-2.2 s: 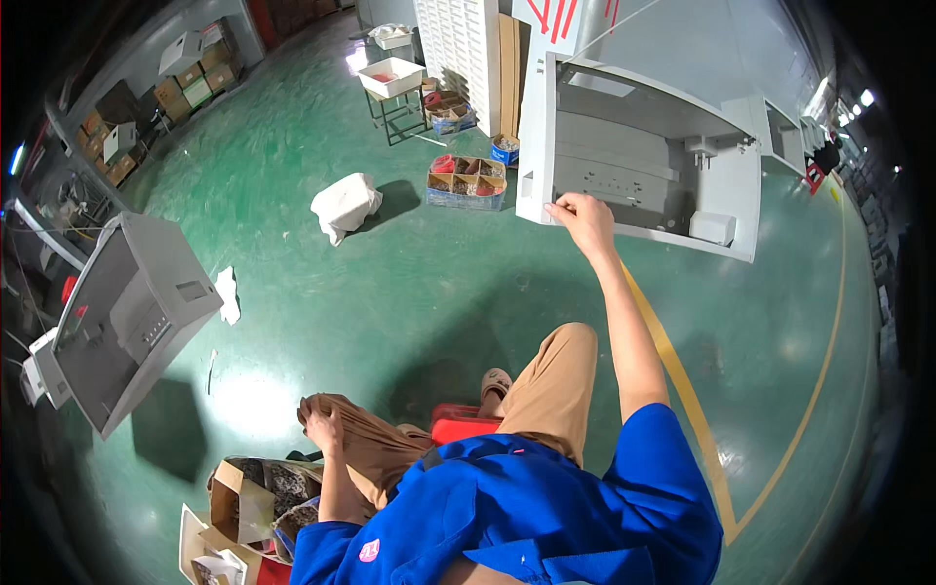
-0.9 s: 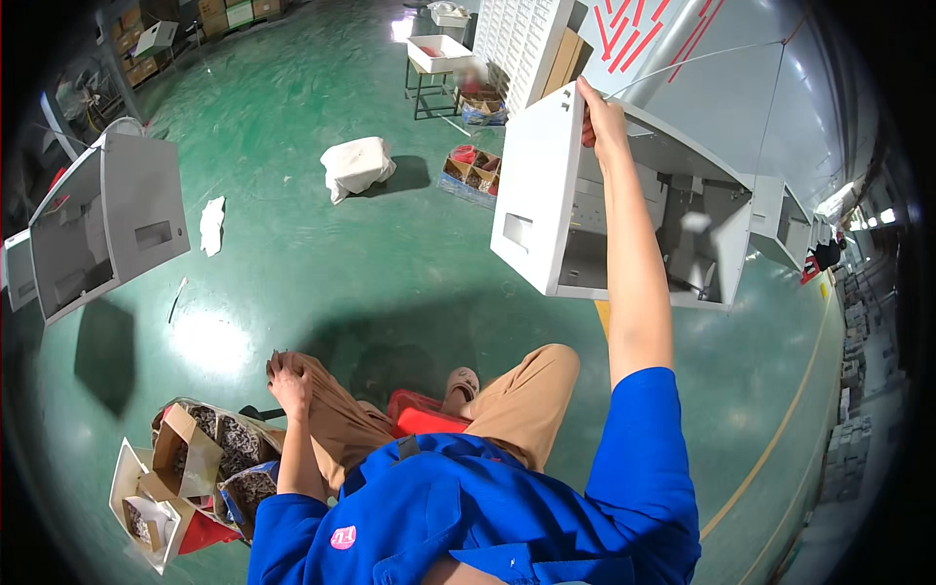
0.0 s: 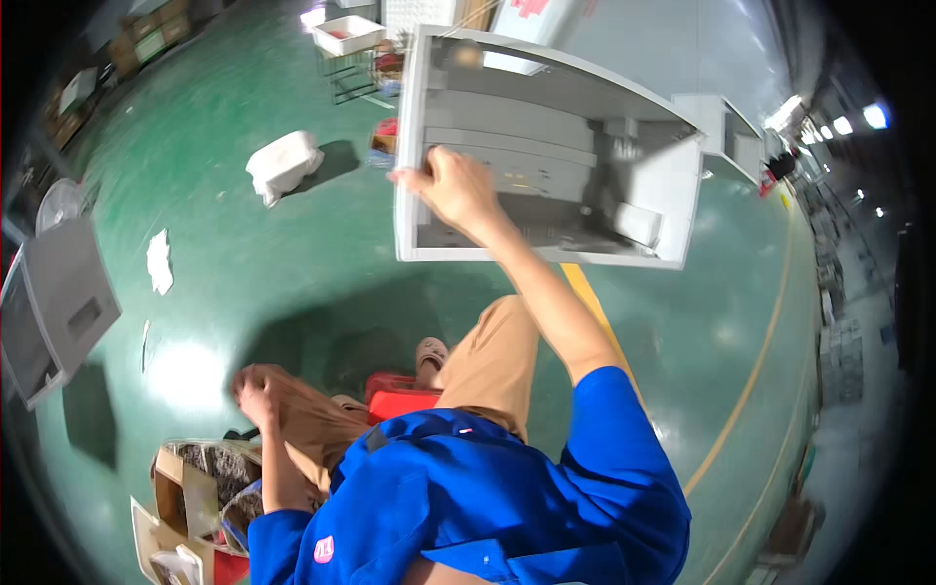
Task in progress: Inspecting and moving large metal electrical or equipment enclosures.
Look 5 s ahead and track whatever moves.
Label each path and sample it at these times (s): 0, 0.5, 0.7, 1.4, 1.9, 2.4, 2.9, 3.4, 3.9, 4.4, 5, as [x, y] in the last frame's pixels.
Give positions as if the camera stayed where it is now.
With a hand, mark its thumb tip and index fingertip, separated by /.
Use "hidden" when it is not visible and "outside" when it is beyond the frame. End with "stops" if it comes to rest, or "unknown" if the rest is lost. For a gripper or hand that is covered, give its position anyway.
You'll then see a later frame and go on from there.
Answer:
gray open-front equipment enclosure: [544, 154] [539, 171] [542, 170] [527, 160] [461, 168] [420, 185] [432, 190] [407, 183] [363, 200] [332, 217] [339, 231]
right hand: [399, 177]/[439, 179] [413, 244]/[438, 201] [488, 238]/[511, 199] [605, 252]/[655, 242] [614, 295]/[636, 274] [652, 234]/[667, 216] [650, 116]/[640, 99] [648, 93]/[635, 86] [621, 76]/[608, 70] [580, 71]/[570, 66] [538, 168]/[545, 141]

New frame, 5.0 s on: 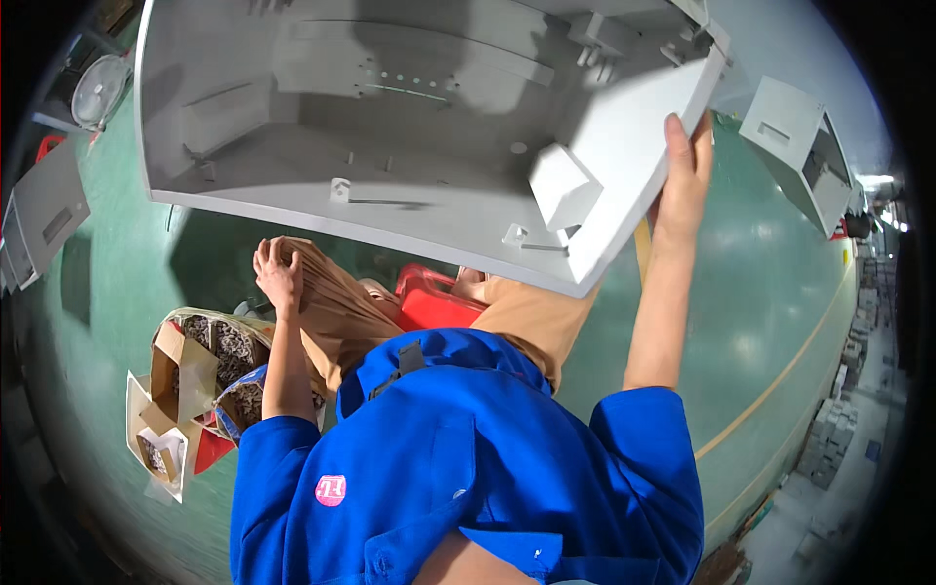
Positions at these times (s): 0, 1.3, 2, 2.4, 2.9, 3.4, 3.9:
gray open-front equipment enclosure: [424, 110] [254, 106] stops
left hand: [294, 255]/[280, 241] [304, 249]/[288, 234] [401, 316]/[408, 294] [390, 310]/[398, 294] [381, 309]/[377, 303] [391, 309]/[386, 307] [390, 310]/[387, 308]
right hand: [672, 117]/[681, 92] [562, 259]/[575, 239] [471, 301]/[479, 298] [485, 273]/[490, 269] [610, 190]/[634, 180] [572, 240]/[581, 233] [570, 237]/[579, 229]

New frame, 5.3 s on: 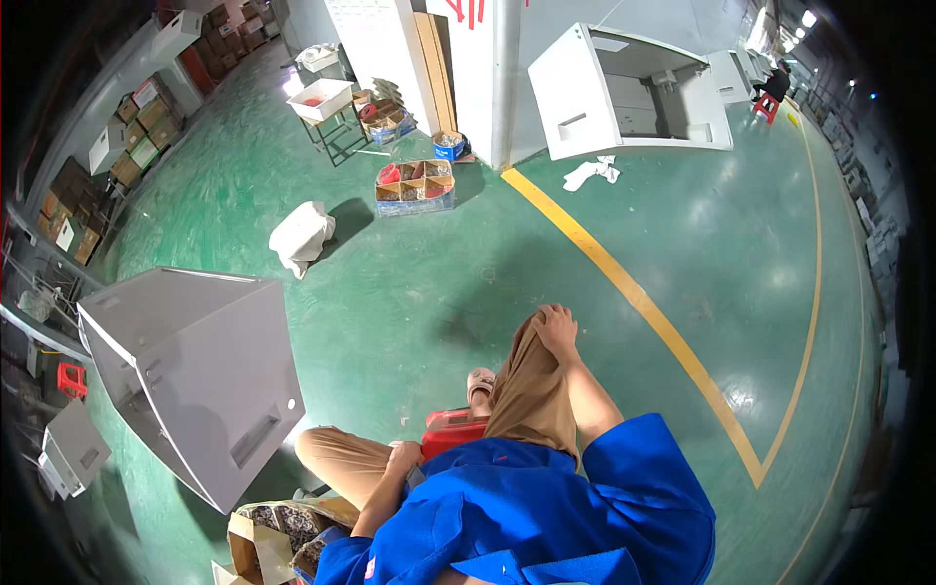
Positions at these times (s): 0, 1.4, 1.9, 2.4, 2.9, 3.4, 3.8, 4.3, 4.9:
gray open-front equipment enclosure: [629, 94] [630, 99] [624, 97] [613, 108] [592, 108] [575, 124] [567, 121] [544, 126] [524, 135]
right hand: [537, 321]/[542, 310] [596, 108]/[598, 124] [573, 133]/[586, 143] [569, 177]/[575, 172] [566, 188]/[571, 181] [545, 129]/[553, 133] [498, 72]/[500, 69] [465, 55]/[476, 69] [442, 51]/[468, 83]

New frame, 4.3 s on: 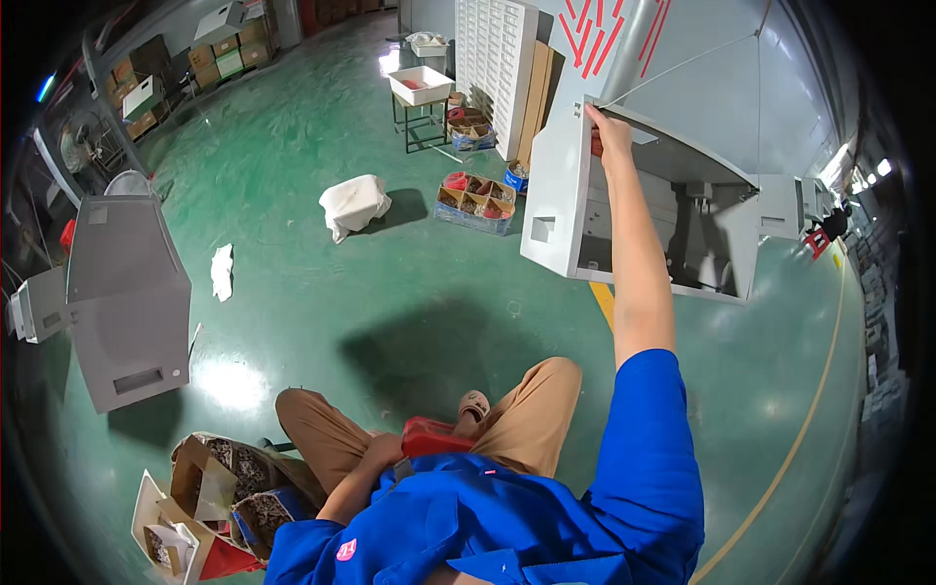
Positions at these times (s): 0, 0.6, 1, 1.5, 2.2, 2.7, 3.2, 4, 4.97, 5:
gray open-front equipment enclosure: [641, 200] [628, 201] [626, 202] [615, 209] [566, 216] [539, 204] [533, 221] [518, 234] [491, 227] [492, 226]
left hand: [402, 453]/[397, 451] [401, 451]/[399, 449] [402, 451]/[400, 450] [399, 452]/[397, 447] [396, 448]/[394, 447] [380, 451]/[380, 449] [375, 452]/[374, 449] [377, 446]/[379, 444] [401, 442]/[401, 440] [402, 442]/[403, 440]
right hand: [583, 106]/[586, 122] [567, 95]/[577, 132] [559, 97]/[566, 131] [544, 138]/[550, 151] [501, 203]/[505, 199] [438, 294]/[452, 276] [413, 324]/[429, 282] [634, 298]/[684, 276] [693, 283]/[693, 281] [694, 282]/[693, 281]

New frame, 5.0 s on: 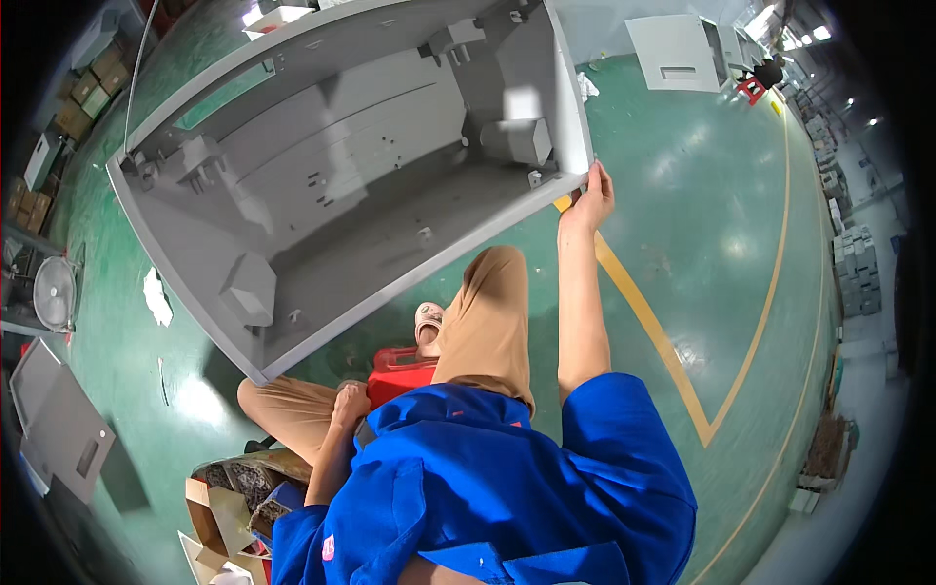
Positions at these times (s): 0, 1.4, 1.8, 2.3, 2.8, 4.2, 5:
gray open-front equipment enclosure: [354, 173] [354, 162] [352, 162] [320, 153] [270, 179] [250, 191] [193, 231]
left hand: [363, 395]/[364, 392] [379, 394]/[376, 390] [386, 388]/[384, 386] [393, 382]/[390, 381] [397, 379]/[394, 381] [404, 372]/[403, 374] [401, 374]/[397, 358]
right hand: [597, 167]/[597, 164] outside outside [549, 111]/[534, 85] [498, 177]/[487, 152] [471, 266]/[464, 183] [349, 285]/[352, 200]

